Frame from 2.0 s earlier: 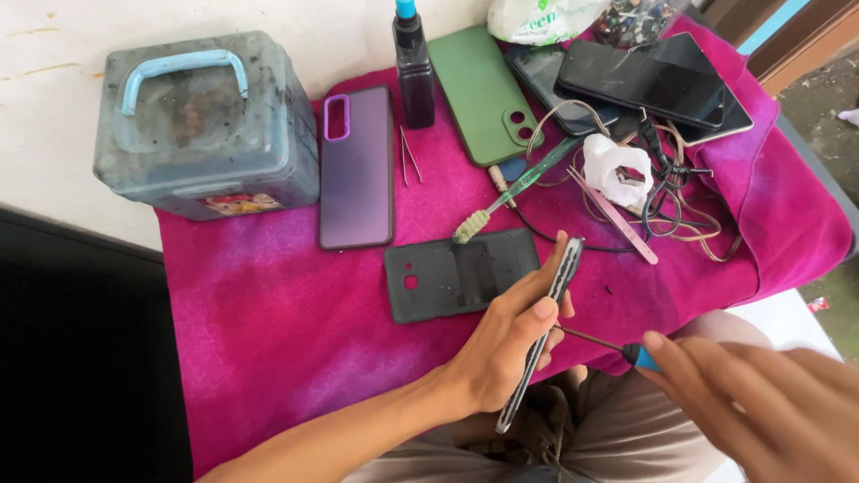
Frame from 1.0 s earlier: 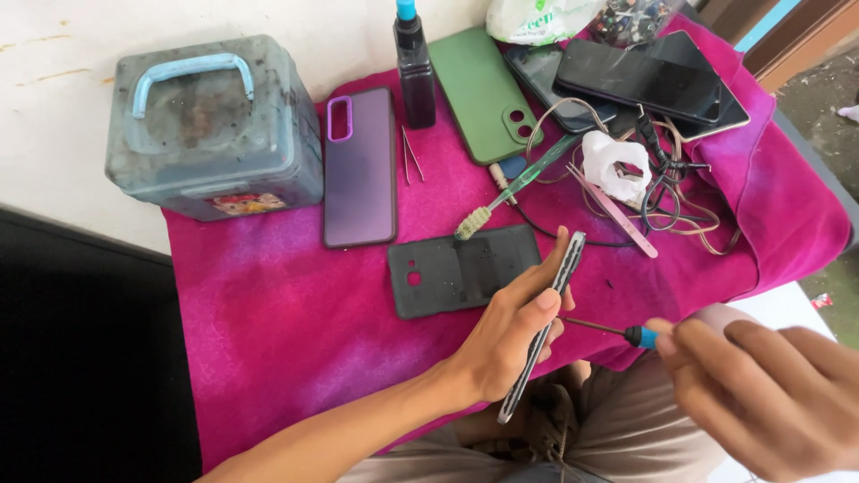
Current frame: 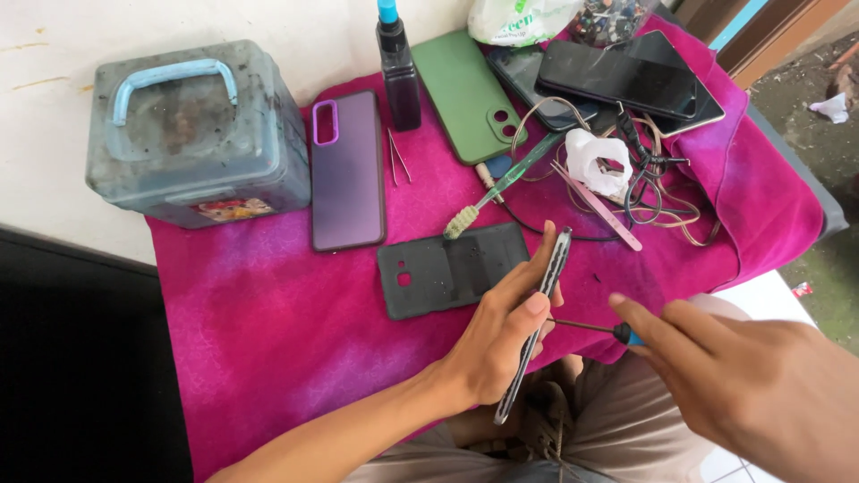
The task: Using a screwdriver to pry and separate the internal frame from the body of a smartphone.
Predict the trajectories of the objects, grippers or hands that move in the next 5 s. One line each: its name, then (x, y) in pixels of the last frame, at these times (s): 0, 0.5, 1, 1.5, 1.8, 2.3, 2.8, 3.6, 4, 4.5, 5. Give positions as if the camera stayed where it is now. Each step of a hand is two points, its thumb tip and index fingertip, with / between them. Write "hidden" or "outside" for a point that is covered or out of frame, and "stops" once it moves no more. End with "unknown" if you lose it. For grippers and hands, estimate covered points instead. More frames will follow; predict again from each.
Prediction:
Samsung smartphone without back cover: (534, 327) (541, 331) (533, 327) (533, 324) (533, 323) (535, 324) (527, 315) (498, 249) (488, 257) (488, 258) (462, 238)
blue and black screwdriver: (650, 338) (659, 338) (651, 327) (650, 325) (651, 320) (653, 321) (655, 306) (630, 310) (608, 313) (613, 295) (585, 179)
left hand: (542, 294)/(557, 226) (551, 299)/(559, 227) (539, 291)/(548, 223) (540, 288)/(544, 218) (537, 286)/(540, 218) (540, 290)/(543, 220) (533, 277)/(527, 213) (526, 275)/(475, 165) (526, 284)/(481, 177) (520, 293)/(480, 182) (474, 249)/(503, 219)
right hand: (651, 348)/(622, 299) (645, 357)/(633, 310) (682, 327)/(640, 294) (703, 313)/(627, 284) (682, 317)/(628, 281) (645, 334)/(631, 280) (691, 308)/(616, 279) (598, 276)/(577, 232) (603, 310)/(533, 243) (602, 289)/(531, 227) (593, 214)/(571, 169)

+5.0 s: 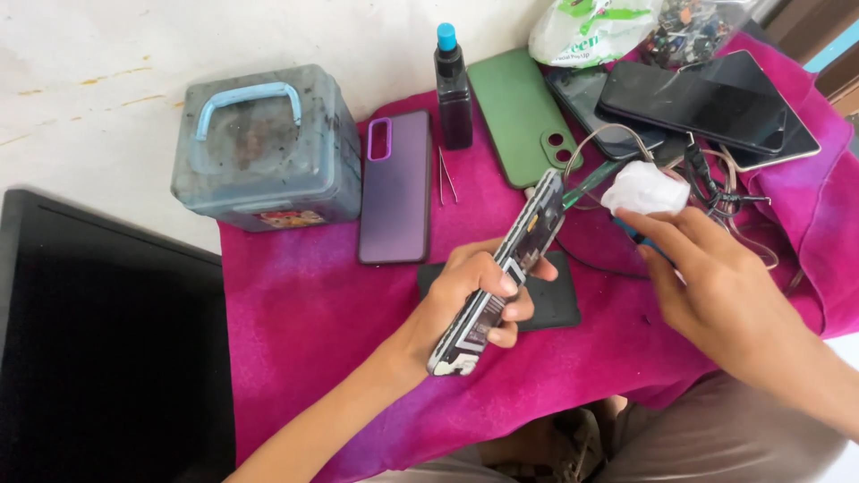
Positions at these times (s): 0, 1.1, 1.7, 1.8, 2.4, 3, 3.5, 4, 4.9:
Samsung smartphone without back cover: (499, 274) (495, 267) (535, 315) (533, 315) (534, 318) (540, 323) (543, 325) stops
blue and black screwdriver: (634, 231) (567, 249) stops
pink tweezers: hidden (680, 258) (743, 284) (729, 286) (656, 305) (659, 321) (667, 333) (660, 328) (669, 364)
crumpled white tissue: (646, 190) (651, 176) (596, 209) stops
left hand: (510, 287)/(544, 257) (483, 276)/(555, 240) (532, 334)/(582, 297) (532, 336)/(582, 295) (533, 342)/(562, 320) (537, 346)/(564, 322) (539, 347)/(563, 323) (538, 344)/(560, 319) (543, 351)/(560, 328)
right hand: (644, 258)/(623, 208) (669, 248)/(673, 202) (775, 237)/(668, 241) (708, 282)/(636, 241) (596, 324)/(593, 318) (586, 335)/(574, 307) (594, 345)/(574, 320) (615, 350)/(575, 326) (590, 360)/(579, 333)

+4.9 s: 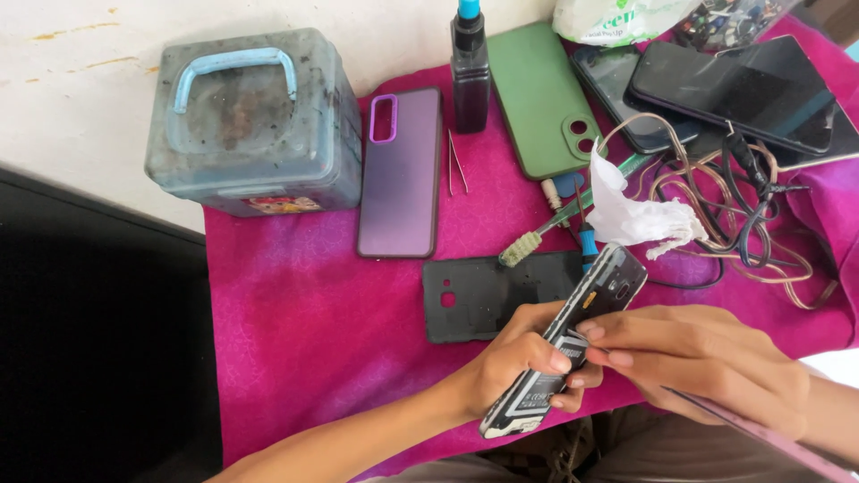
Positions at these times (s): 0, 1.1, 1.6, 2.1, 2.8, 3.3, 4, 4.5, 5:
Samsung smartphone without back cover: (565, 341) (514, 284) (542, 312) (531, 304) (501, 291) (522, 317) (531, 327) stops
blue and black screwdriver: (589, 248) (589, 248) (589, 248) (619, 303) (708, 382) (711, 358) (656, 370) (662, 369) (664, 371)
pink tweezers: (738, 419) (669, 119) (682, 133) stops
crumpled white tissue: (636, 212) (619, 155) (611, 209) stops
left hand: (563, 368)/(581, 342) (478, 299)/(607, 258) (507, 322)/(624, 300) (507, 317)/(612, 281) (500, 322)/(565, 241) (539, 357)/(568, 276) (550, 378)/(550, 220) stops
right hand: (620, 386)/(612, 358) (653, 161)/(692, 125) (648, 296)/(626, 283) (637, 296)/(622, 282) (797, 400)/(777, 385) (810, 373)/(815, 348) (639, 385)/(625, 350) (644, 381)/(634, 349) (647, 387)/(636, 354)

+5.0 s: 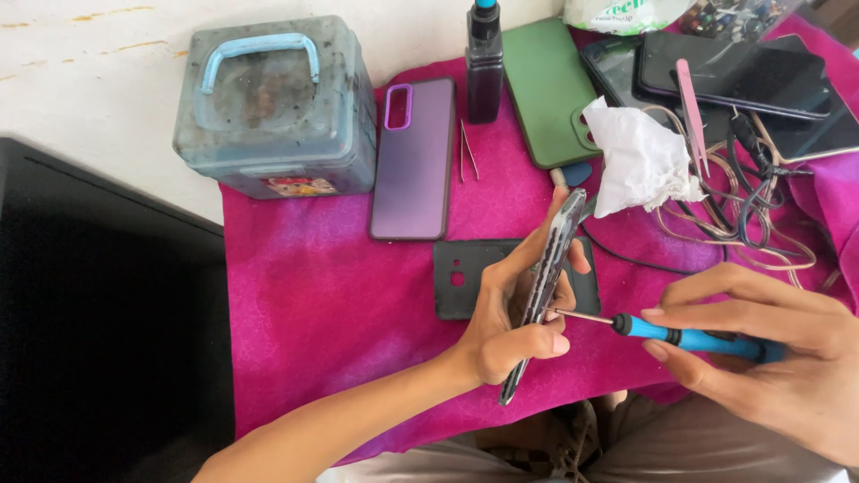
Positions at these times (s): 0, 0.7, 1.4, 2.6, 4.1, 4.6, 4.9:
Samsung smartphone without back cover: (544, 294) (553, 311) (559, 318) stops
blue and black screwdriver: (670, 335) (689, 413) (698, 418) (707, 468) (695, 435) (700, 431) (705, 418)
left hand: (557, 342)/(565, 191) (558, 369)/(558, 210) (564, 374)/(564, 222) (568, 376)/(565, 220) (566, 375)/(568, 222) (566, 376)/(560, 217) (569, 376)/(562, 217)
right hand: (652, 352)/(642, 319) (678, 396)/(687, 362) (680, 395)/(695, 374) (726, 448)/(687, 399) (706, 417)/(682, 386) (670, 406)/(665, 356) (636, 397)/(662, 321)

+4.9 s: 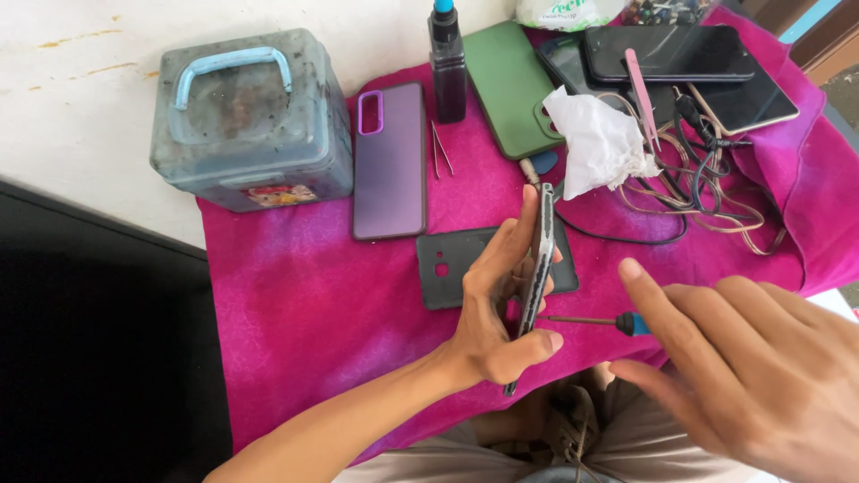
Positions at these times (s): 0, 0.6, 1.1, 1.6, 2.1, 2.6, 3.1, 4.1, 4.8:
Samsung smartphone without back cover: (534, 287) (525, 281) (552, 251) (540, 254) (531, 253) (486, 218) (492, 209) (498, 221) (492, 221)
blue and black screwdriver: (658, 326) (665, 321) (696, 284) (607, 330) (579, 332) (726, 239) (676, 307) (654, 311) (648, 311)
left hand: (550, 335)/(528, 189) (550, 321)/(521, 182) (577, 293)/(548, 148) (552, 307)/(532, 176) (540, 302)/(531, 174) (498, 199)/(535, 179) (509, 208)/(551, 165) (531, 277)/(520, 136) (525, 277)/(550, 178)
right hand: (612, 345)/(626, 271) (706, 330)/(643, 297) (683, 268)/(630, 249) (625, 316)/(578, 275) (607, 315)/(549, 284) (689, 258)/(683, 176) (682, 344)/(655, 279) (656, 331)/(651, 302) (652, 332)/(647, 310)

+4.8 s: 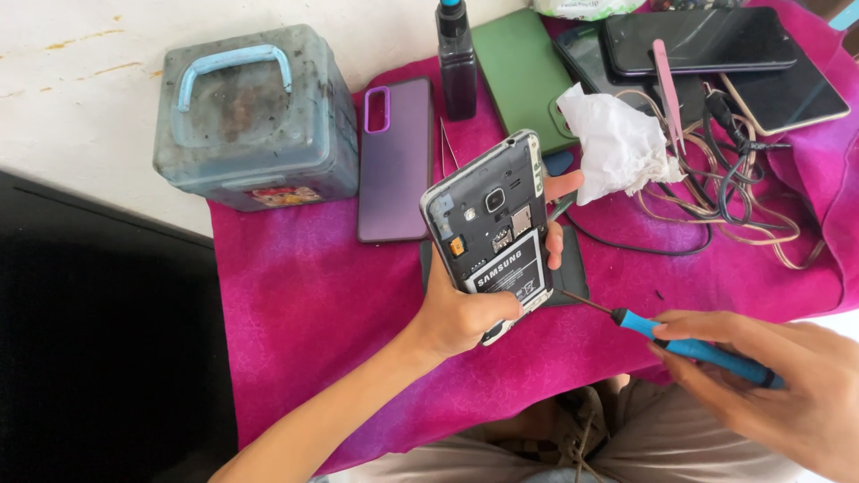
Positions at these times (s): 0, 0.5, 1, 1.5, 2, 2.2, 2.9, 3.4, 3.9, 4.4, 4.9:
blue and black screwdriver: (663, 334) (662, 339) (652, 334) (624, 301) (630, 312) (629, 311) (632, 314) (632, 313) (635, 318) (635, 319) (627, 317)
left hand: (527, 298)/(558, 194) (532, 303)/(561, 194) (535, 293)/(547, 182) (514, 294)/(524, 168) (513, 301)/(521, 172) (511, 300)/(523, 176) (517, 305)/(539, 187) (518, 309)/(541, 191) (521, 308)/(537, 180) (522, 306)/(541, 179) (513, 305)/(535, 194)
right hand: (667, 356)/(662, 333) (669, 357)/(663, 334) (643, 374)/(642, 289) (639, 324)/(616, 295) (630, 321)/(637, 301) (629, 332)/(632, 298) (623, 324)/(633, 257) (628, 322)/(632, 260) (635, 319)/(636, 261) (629, 335)/(638, 269) (652, 337)/(625, 310)

